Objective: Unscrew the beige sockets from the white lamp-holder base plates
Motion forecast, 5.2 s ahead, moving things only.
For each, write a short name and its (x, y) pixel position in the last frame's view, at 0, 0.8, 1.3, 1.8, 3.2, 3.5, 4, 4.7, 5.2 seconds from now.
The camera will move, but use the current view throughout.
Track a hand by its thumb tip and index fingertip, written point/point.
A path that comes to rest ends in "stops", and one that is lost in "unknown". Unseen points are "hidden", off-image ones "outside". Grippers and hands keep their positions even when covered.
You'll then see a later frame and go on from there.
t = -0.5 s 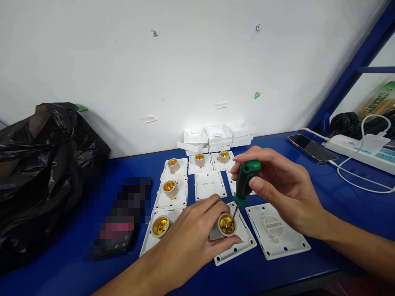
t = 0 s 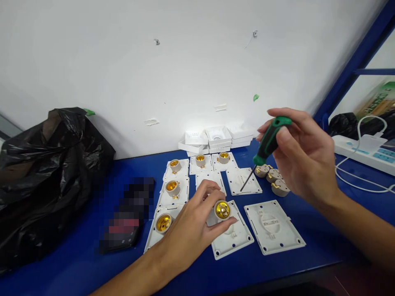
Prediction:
green and black screwdriver: (267, 146) (275, 139) (277, 137) (274, 138) (278, 140) (277, 140) (278, 140) (277, 140) (266, 171)
beige socket with brass insert: (221, 212) (264, 202) (287, 197) stops
beige socket with brass insert: (224, 157) (224, 157) (224, 157) (224, 157) (224, 157) (224, 157) (224, 157) (224, 156) (223, 136)
white square base plate: (224, 162) (224, 162) (224, 162) (224, 162) (224, 162) (224, 162) (224, 162) (229, 160) (234, 140)
white square base plate: (273, 226) (273, 226) (273, 226) (273, 226) (264, 216) (257, 212) (256, 212) (235, 178) (235, 178)
white square base plate: (229, 231) (229, 231) (229, 231) (229, 231) (231, 223) (219, 221) (223, 222) (199, 214) (199, 214)
left hand: (232, 218)/(228, 205) (297, 217)/(293, 191) (293, 203)/(295, 193) (286, 209)/(297, 201) (261, 233)/(265, 212) (247, 216)/(256, 211) (248, 209)/(247, 194) (230, 160)/(227, 153) (228, 135)/(225, 130)
right hand: (277, 130)/(272, 112) (280, 122)/(272, 120) (280, 121)/(274, 119) (279, 123)/(271, 121) (281, 123)/(279, 119) (280, 124)/(278, 119) (280, 124)/(278, 119) (280, 123)/(277, 120) (264, 160)/(256, 152)

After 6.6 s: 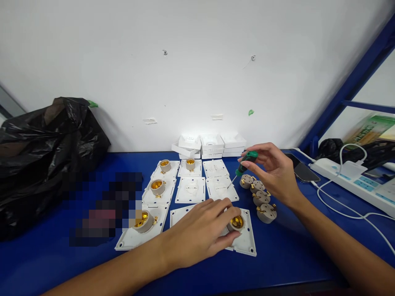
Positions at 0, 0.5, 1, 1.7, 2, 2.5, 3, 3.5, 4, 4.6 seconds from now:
green and black screwdriver: (243, 166) (258, 166) (245, 181) (248, 182) (248, 182) (249, 182) (249, 183) (242, 182) (238, 182) (235, 184)
beige socket with brass insert: (236, 223) (230, 215) stops
white square base plate: (241, 233) (235, 225) stops
left hand: (239, 236)/(240, 223) (235, 226)/(232, 210) stops
right hand: (242, 164)/(247, 153) (264, 151)/(266, 142) (242, 180)/(248, 164) (241, 175)/(254, 165) (241, 172)/(253, 164) (241, 171)/(256, 166) (244, 170)/(262, 171) (232, 176)/(244, 172) (247, 176)/(245, 170) (238, 185)/(229, 170)

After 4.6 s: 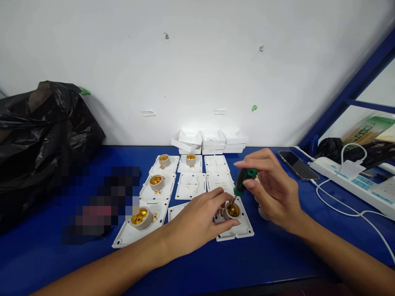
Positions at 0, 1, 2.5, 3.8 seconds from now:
green and black screwdriver: (243, 182) (241, 183) (246, 189) (247, 187)
beige socket with brass insert: (232, 211) (232, 211) (234, 222) (232, 223)
white square base plate: (236, 221) (236, 221) (237, 234) (236, 235)
left hand: (240, 223)/(235, 208) (240, 224)/(235, 209) (246, 241)/(236, 218) (244, 242)/(235, 220)
right hand: (245, 182)/(238, 167) (249, 183)/(243, 164) (243, 200)/(249, 172) (249, 194)/(250, 163)

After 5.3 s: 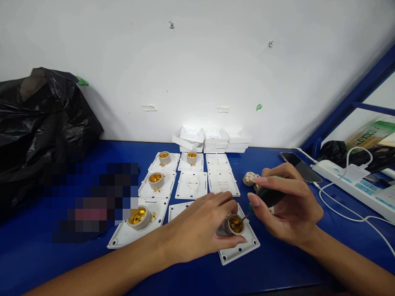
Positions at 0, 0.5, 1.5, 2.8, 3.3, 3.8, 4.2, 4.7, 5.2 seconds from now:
green and black screwdriver: (264, 198) (256, 196) (263, 197) (260, 193) (262, 194) (257, 188) (262, 200) (253, 188) (255, 188)
right hand: (250, 194)/(262, 179) (242, 201)/(255, 178) (282, 193)/(274, 190) (278, 179)/(264, 175) (282, 181)/(268, 180) (277, 174)/(253, 166) (284, 214)/(264, 187) (262, 179)/(258, 172) (264, 187)/(261, 175)

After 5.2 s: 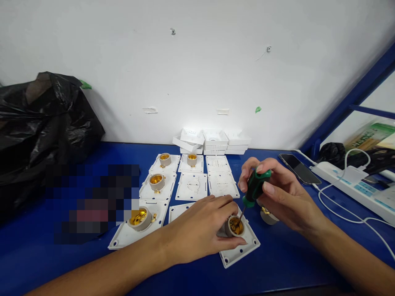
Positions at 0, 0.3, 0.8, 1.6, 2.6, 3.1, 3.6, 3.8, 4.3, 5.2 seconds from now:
right hand: (262, 188)/(259, 177) (274, 187)/(269, 184) (271, 175)/(256, 174) (270, 180)/(253, 170) (269, 181)/(246, 172) (270, 192)/(248, 184) (269, 190)/(246, 182) (267, 188)/(245, 180) (268, 190)/(245, 183) (269, 196)/(243, 185)

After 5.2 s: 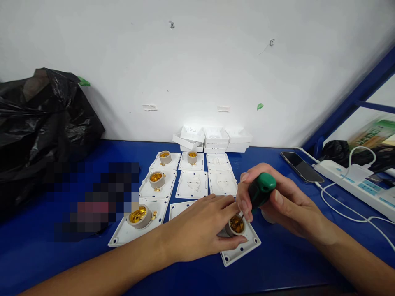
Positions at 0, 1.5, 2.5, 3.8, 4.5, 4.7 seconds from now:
green and black screwdriver: (259, 192) (260, 196) (261, 196) (259, 201) stops
left hand: (247, 244)/(243, 224) (246, 243)/(236, 232) (246, 244)/(236, 231) (246, 242)/(233, 237) (245, 243)/(237, 234) (247, 242)/(238, 234)
right hand: (271, 194)/(244, 183) (271, 204)/(243, 193) (272, 204)/(243, 192) (269, 215)/(242, 198) (264, 220)/(238, 199) (264, 220)/(237, 199)

